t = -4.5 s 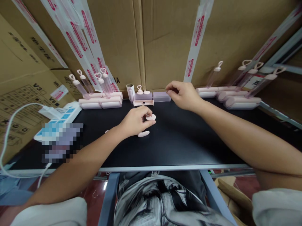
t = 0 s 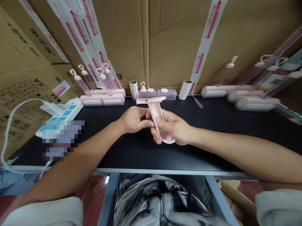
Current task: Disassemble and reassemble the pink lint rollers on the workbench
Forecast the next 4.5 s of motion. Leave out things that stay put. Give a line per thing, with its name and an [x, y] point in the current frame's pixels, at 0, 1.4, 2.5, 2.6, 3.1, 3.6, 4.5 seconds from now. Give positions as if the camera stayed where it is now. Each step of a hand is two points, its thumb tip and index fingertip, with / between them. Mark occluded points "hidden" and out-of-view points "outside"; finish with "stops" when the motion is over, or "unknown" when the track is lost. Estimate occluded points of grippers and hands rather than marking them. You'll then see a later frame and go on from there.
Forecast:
pink roller bracket: [157, 119] [165, 104] [171, 101] [171, 101] [171, 101] [171, 101] [169, 101]
translucent purple handle tube: [145, 118] [152, 111] [154, 117] [158, 108] [158, 118] [163, 119] [163, 119]
pink heart-loop handle cap: hidden hidden [147, 117] [141, 109] [144, 115] [151, 115] [152, 116]
left hand: [155, 126]/[147, 122] [149, 116]/[149, 112] [153, 118]/[146, 117] [150, 111]/[142, 113] [147, 117]/[145, 117] [152, 116]/[151, 117] [154, 117]/[152, 119]
right hand: [154, 118]/[149, 119] [169, 103]/[167, 101] [155, 118]/[156, 119] [157, 112]/[160, 114] [160, 123]/[157, 121] [155, 119]/[154, 115] [170, 96]/[173, 102]

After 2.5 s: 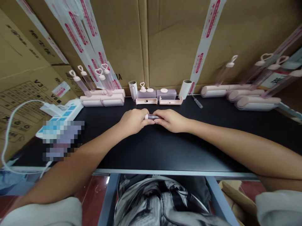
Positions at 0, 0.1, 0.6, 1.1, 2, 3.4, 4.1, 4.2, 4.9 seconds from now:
translucent purple handle tube: [153, 117] [157, 108] [157, 118] [163, 119] stops
pink heart-loop handle cap: [147, 117] [141, 110] [143, 115] [150, 115] [151, 117] [177, 85] [186, 97] stops
left hand: [153, 118]/[145, 117] [150, 111]/[142, 113] [146, 117]/[145, 118] [152, 117]/[150, 117] [153, 117]/[151, 119] [154, 115]/[153, 110] [154, 116]/[153, 116] [154, 116]/[153, 116] [153, 123]/[153, 119]
right hand: [155, 118]/[156, 119] [157, 112]/[160, 115] [159, 123]/[157, 121] [155, 119]/[153, 116] [169, 96]/[172, 102] [175, 91]/[172, 83] [186, 100]/[187, 99] [185, 100]/[187, 99] [170, 114]/[169, 111]

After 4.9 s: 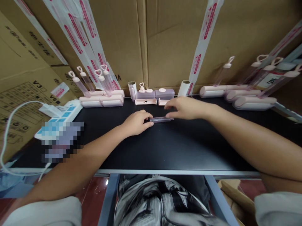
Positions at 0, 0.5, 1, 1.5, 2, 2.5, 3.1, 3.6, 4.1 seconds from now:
translucent purple handle tube: [161, 119] [175, 98] [190, 96] [188, 96] [188, 95] [191, 94] stops
translucent purple roller cover: [112, 103] [112, 103] [112, 103] [112, 103] [112, 103] [112, 103] [112, 103] [112, 103] [120, 102]
left hand: [153, 123]/[153, 119] [153, 122]/[152, 118] [152, 123]/[151, 121] [152, 124]/[151, 121] [152, 124]/[152, 121] [152, 125]/[152, 121] [152, 125]/[152, 121] [152, 125]/[151, 121] [119, 95]/[113, 92]
right hand: [169, 115]/[168, 112] [177, 93]/[178, 91] [191, 93]/[193, 91] [187, 93]/[191, 90] [188, 91]/[191, 86] [171, 109]/[172, 107] [165, 127]/[166, 126] stops

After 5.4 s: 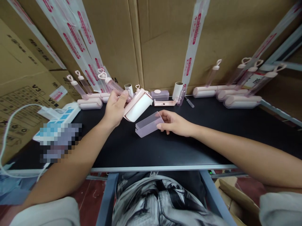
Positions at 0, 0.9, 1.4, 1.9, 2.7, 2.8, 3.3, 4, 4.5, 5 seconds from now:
pink lint roller frame with heart handle: [126, 97] [128, 99] [112, 92] [106, 89] [142, 114] [144, 115] [145, 112] [146, 114] [148, 116] [148, 116]
translucent purple roller cover: [150, 125] [151, 124] [157, 117] [140, 119] [139, 116] stops
white adhesive lint roll: [139, 108] [138, 113] [125, 101] [122, 98] [145, 132] [146, 133] [149, 130] [149, 133] [152, 134] [155, 132]
left hand: [127, 90]/[124, 97] [129, 91]/[126, 97] [108, 81]/[108, 90] [101, 80]/[105, 89] [148, 111]/[144, 111] [149, 113]/[146, 112] [150, 111]/[144, 110] [156, 131]/[143, 106] [158, 136]/[144, 105] [160, 131]/[146, 106]
right hand: [156, 128]/[156, 120] [160, 130]/[157, 115] [160, 123]/[162, 109] [140, 126]/[134, 113] [160, 137]/[153, 123] [161, 136]/[154, 125] [163, 131]/[151, 126] [162, 133]/[152, 127] [165, 134]/[153, 124] [164, 132]/[155, 119]

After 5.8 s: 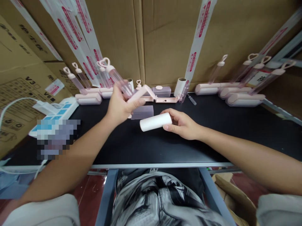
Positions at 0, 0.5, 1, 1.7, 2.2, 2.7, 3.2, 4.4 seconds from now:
pink lint roller frame with heart handle: [128, 93] [105, 86] [120, 104] [144, 135] stops
white adhesive lint roll: [156, 122] [155, 127] [156, 125] [158, 114] [159, 110] [159, 112] [165, 101] [158, 109]
round pink end cap: [141, 126] [141, 133] [143, 129] [144, 114] [145, 107] [145, 109] [133, 106] hidden
left hand: [145, 99]/[126, 84] [115, 92]/[108, 91] unknown
right hand: [163, 129]/[161, 119] [162, 134]/[158, 122] [163, 131]/[160, 121] [164, 118]/[165, 112] [169, 111]/[165, 110] [169, 111]/[165, 112] [177, 100]/[173, 103] [170, 110]/[170, 106]

